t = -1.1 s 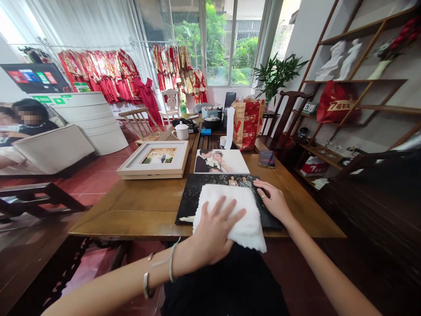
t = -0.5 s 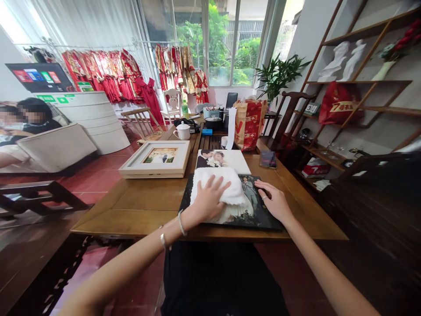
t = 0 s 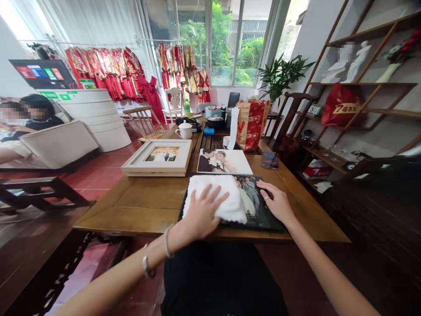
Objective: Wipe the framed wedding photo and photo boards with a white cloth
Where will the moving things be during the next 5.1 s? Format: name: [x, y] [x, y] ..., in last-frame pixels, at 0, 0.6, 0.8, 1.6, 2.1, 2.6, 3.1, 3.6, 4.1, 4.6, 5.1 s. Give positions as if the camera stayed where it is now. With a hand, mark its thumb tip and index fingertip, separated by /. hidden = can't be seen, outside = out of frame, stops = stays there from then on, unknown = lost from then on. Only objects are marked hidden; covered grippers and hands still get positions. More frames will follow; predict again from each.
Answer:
white cloth: [215, 198] [198, 223] [162, 209] [137, 197] stops
dark wedding photo board with white back and stand: [230, 201] [229, 200] [227, 201] [231, 197] [231, 191] [216, 168] [232, 179] [248, 191] [241, 202] [237, 202] [231, 201]
left hand: [213, 217]/[229, 194] [181, 246]/[213, 217] [150, 232]/[175, 205] [194, 208]/[186, 196] [181, 201]/[162, 191] [206, 179]/[192, 171] unknown
right hand: [261, 190]/[254, 186] [260, 191]/[253, 187] [258, 191]/[251, 187] [264, 186]/[265, 178] [273, 190]/[264, 180] [273, 183]/[267, 167] [319, 165]/[280, 140] [305, 188]/[280, 170] [284, 199]/[272, 191] [277, 196]/[262, 194] [262, 195]/[260, 189]

